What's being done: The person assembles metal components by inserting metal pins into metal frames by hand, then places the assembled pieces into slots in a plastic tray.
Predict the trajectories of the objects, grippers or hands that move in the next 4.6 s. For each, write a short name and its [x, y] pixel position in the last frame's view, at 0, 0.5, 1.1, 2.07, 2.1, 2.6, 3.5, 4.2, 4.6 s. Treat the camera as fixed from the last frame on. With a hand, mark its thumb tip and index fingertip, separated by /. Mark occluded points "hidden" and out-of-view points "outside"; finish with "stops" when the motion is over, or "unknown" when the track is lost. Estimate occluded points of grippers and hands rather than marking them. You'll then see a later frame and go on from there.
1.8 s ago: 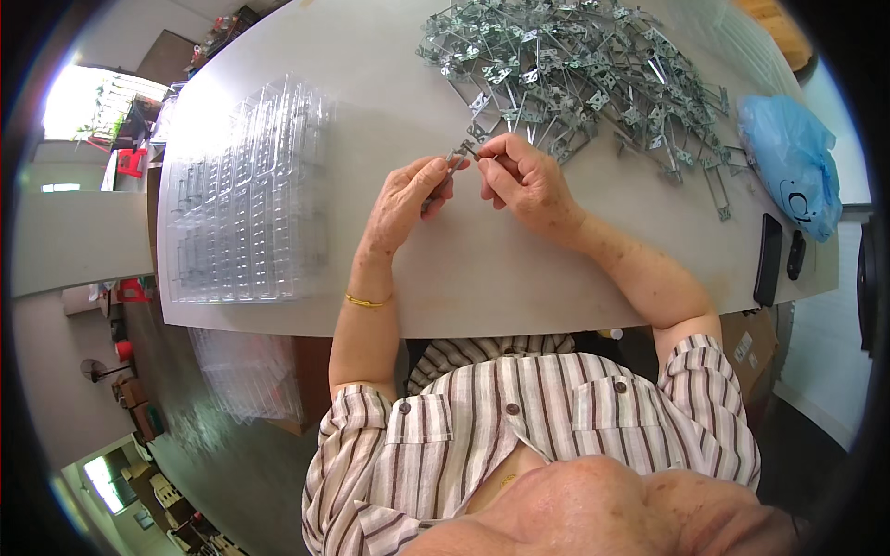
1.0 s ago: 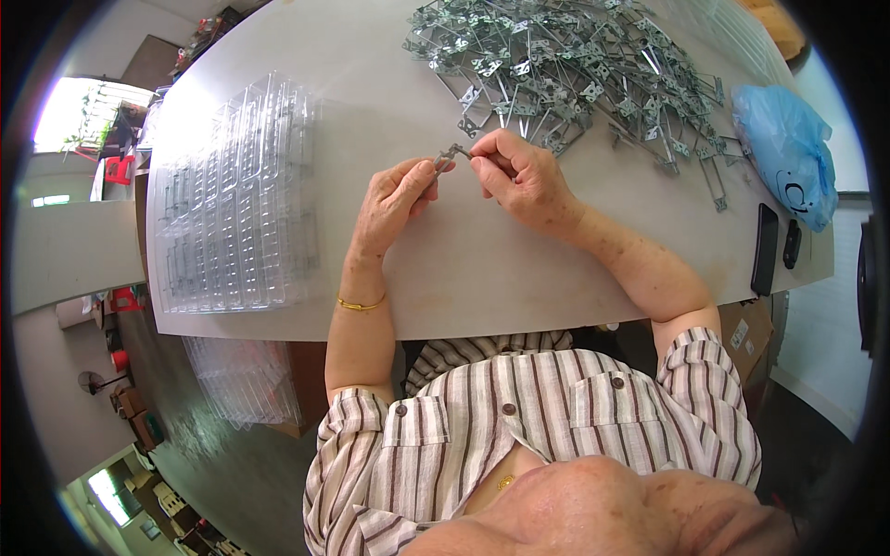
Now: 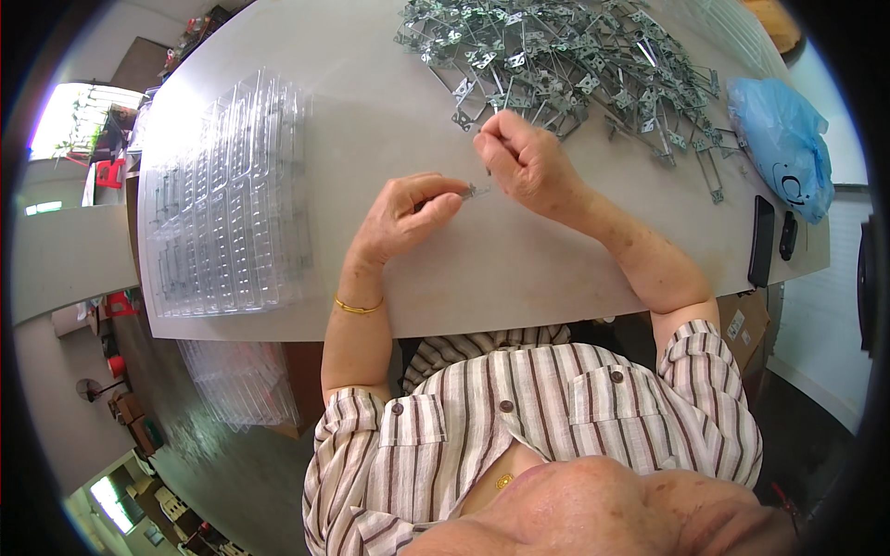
metal frame with perforated end plates: [462, 195] [414, 168] [427, 163] [418, 169] [420, 169] [430, 156] [441, 141] [418, 179] [185, 268]
thin metal pin: [489, 170] [455, 146] [457, 150] [453, 154] [453, 153] [464, 150] [475, 120] [469, 132] [453, 160]
left hand: [457, 198]/[463, 192] [403, 154]/[433, 157] [417, 163]/[437, 162] [410, 156]/[441, 162] [410, 155]/[441, 162] [425, 164]/[437, 157] [394, 140]/[400, 134] [401, 204]/[399, 193] [189, 256]/[190, 253]
right hand: [480, 140]/[485, 148] [467, 158]/[469, 157] [469, 157]/[468, 151] [470, 159]/[468, 162] [468, 163]/[467, 166] [471, 167]/[470, 170] [482, 127]/[479, 125] [480, 130]/[470, 127] [464, 165]/[458, 164]

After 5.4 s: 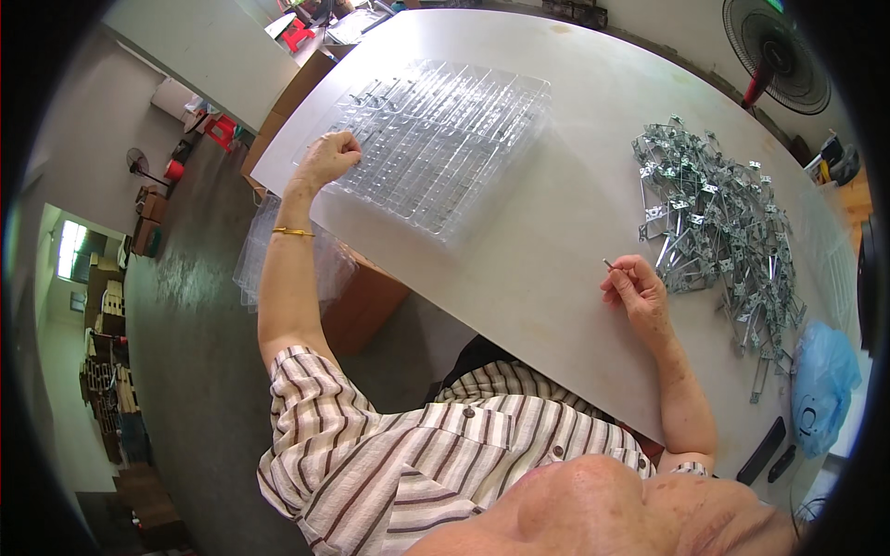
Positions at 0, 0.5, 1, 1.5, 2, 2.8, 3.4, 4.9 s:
metal frame with perforated end plates: [343, 158] [344, 159] [352, 151] [364, 139] [364, 139] hidden hidden hidden
thin metal pin: [609, 265] [607, 266] [608, 264] [610, 264] [600, 260] [577, 307] [574, 310] [633, 268]
left hand: [356, 154]/[355, 154] [357, 157]/[357, 157] [356, 136]/[349, 139] [331, 399]/[398, 345] [506, 523]/[495, 528] [660, 150]/[653, 147] [639, 118]/[630, 115] [615, 200]/[620, 206]
right hand: [613, 273]/[611, 270] [612, 273]/[609, 271] [612, 272]/[609, 270] [615, 271]/[611, 271] [607, 268]/[603, 269] [587, 317]/[589, 311] [584, 318]/[587, 314] [630, 284]/[636, 279]

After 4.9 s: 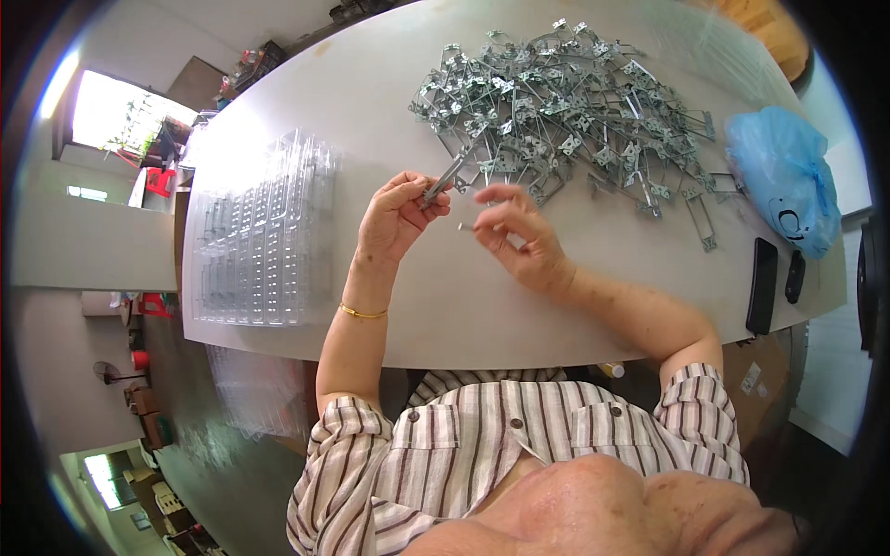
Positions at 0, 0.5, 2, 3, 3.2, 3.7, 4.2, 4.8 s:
metal frame with perforated end plates: [449, 174] [465, 216] [485, 230] [490, 269] [465, 232] [465, 228] [467, 230] [480, 262]
thin metal pin: [469, 228] [534, 223] [492, 218] [517, 236] [523, 235] [494, 223] [494, 224] [512, 264]
left hand: [415, 179]/[423, 181] [438, 207]/[447, 212] [473, 246]/[479, 251] [483, 279]/[486, 280] [447, 230]/[465, 241] [446, 230]/[465, 240] [453, 239]/[465, 250] [470, 266]/[475, 274]
right hand: [478, 243]/[477, 236] [499, 213]/[497, 207] [505, 230]/[503, 215] [516, 209]/[516, 221] [521, 206]/[519, 216] [502, 232]/[499, 231] [502, 229]/[498, 220] [502, 237]/[505, 250]

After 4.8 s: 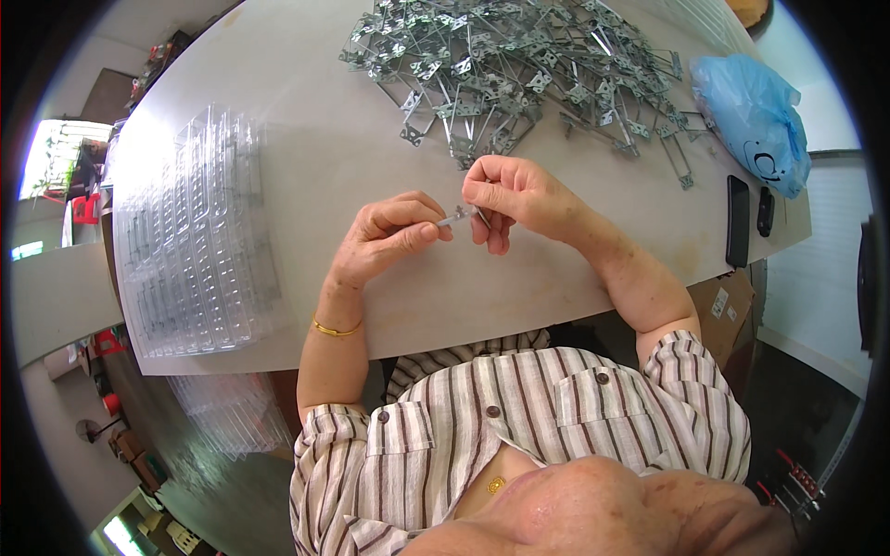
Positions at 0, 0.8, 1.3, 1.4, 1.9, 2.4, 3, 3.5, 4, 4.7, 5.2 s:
metal frame with perforated end plates: [445, 221] [416, 195] [432, 201] [435, 204] [440, 201] [401, 190] [422, 181] [434, 199] [425, 178] [422, 179] [437, 197]
thin metal pin: [483, 218] [483, 180] [469, 185] [466, 189] [462, 190] [453, 184] [465, 168] [465, 168] [466, 167] [459, 164] [456, 180]
left hand: [436, 228]/[440, 235] [398, 188]/[420, 207] [415, 199]/[438, 215] [420, 205]/[443, 219] [436, 224]/[437, 183] [402, 215]/[410, 159] [415, 209]/[419, 162] [404, 192]/[422, 220] [396, 186]/[421, 194] [403, 198]/[425, 193] [425, 207]/[433, 183]
right hand: [467, 189]/[470, 203] [484, 168]/[488, 157] [476, 192]/[488, 183] [472, 196]/[484, 188] [476, 204]/[479, 194] [464, 198]/[467, 194] [473, 181]/[477, 171] [474, 193]/[477, 183] [478, 184]/[481, 177] [481, 183]/[480, 171] [471, 194]/[454, 176]

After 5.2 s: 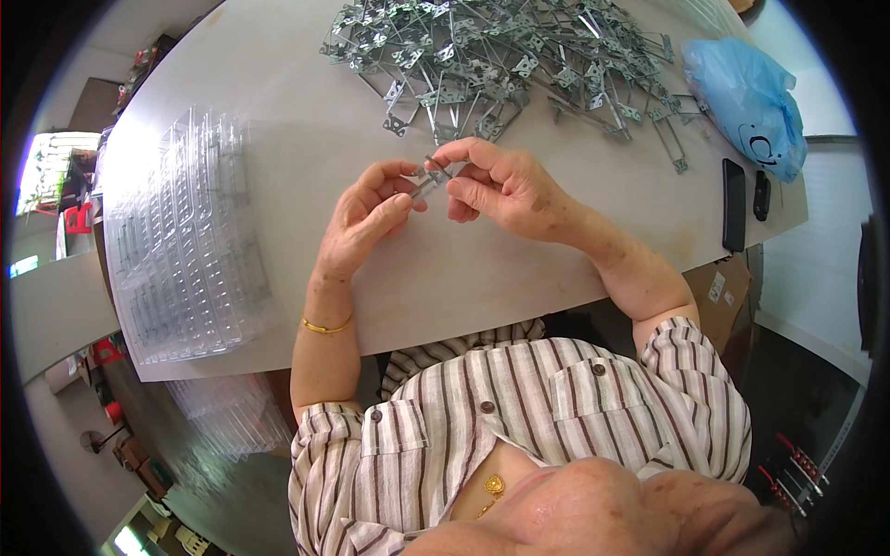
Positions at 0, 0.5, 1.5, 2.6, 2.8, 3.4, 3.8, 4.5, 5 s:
metal frame with perforated end plates: [423, 188] [419, 203] [400, 175] [428, 187] [394, 183] [423, 187] [410, 183] [414, 196] [410, 163]
thin metal pin: [441, 170] [457, 189] [434, 162] hidden hidden [444, 172] [447, 180] [447, 173] hidden
left hand: [410, 197]/[418, 173] [429, 213]/[430, 192] [388, 185]/[406, 172] [422, 195]/[436, 188] [383, 173]/[407, 166] [421, 198]/[426, 178] [409, 202]/[414, 174] [428, 213]/[427, 166] [414, 187]/[419, 199]
right hand: [457, 183]/[439, 165] [453, 185]/[456, 187] [449, 174]/[447, 175] [474, 144]/[475, 151] [461, 160]/[458, 162] [453, 178]/[453, 186] [457, 190]/[459, 197] [454, 185]/[453, 182] [452, 193]/[452, 179]

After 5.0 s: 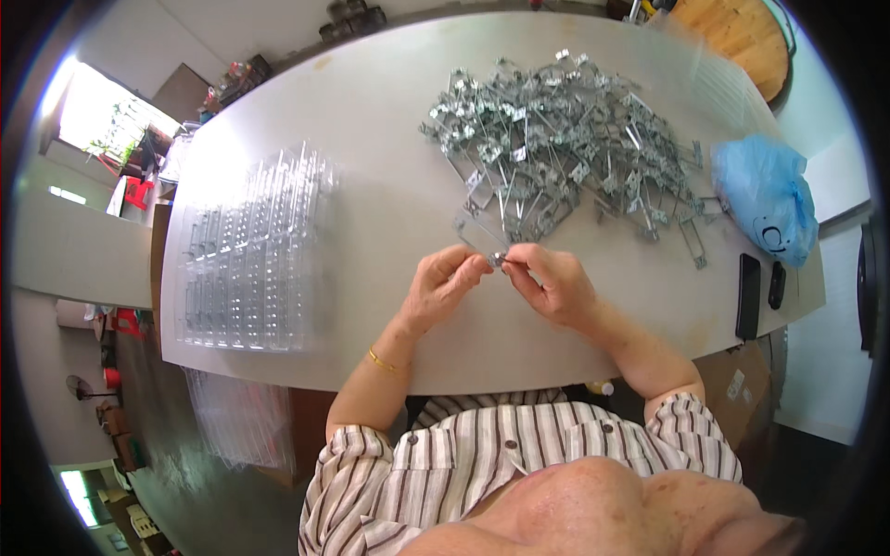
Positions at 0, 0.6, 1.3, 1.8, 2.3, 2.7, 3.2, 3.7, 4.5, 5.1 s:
metal frame with perforated end plates: [481, 239] [483, 237] [468, 212] [278, 226] [213, 207] [226, 208] hidden hidden hidden hidden
thin metal pin: hidden hidden [511, 246] [499, 267] [505, 264] [506, 265] [503, 266] [500, 270] [471, 300] [463, 306]
left hand: [481, 260]/[481, 271] [489, 256]/[493, 264] [473, 237]/[465, 243] [284, 252]/[280, 259] [210, 227]/[208, 229] [219, 223]/[217, 223] [223, 226]/[221, 225] [220, 221]/[214, 222] [444, 142]/[434, 141] [464, 104]/[442, 102]
right hand: [511, 269]/[513, 258] [511, 271]/[511, 262] [512, 258]/[513, 251] [501, 272]/[502, 267] [505, 272]/[507, 268] [506, 275]/[509, 271] [503, 275]/[508, 273] [503, 280]/[507, 273] [482, 304]/[481, 298] [476, 313]/[479, 308]

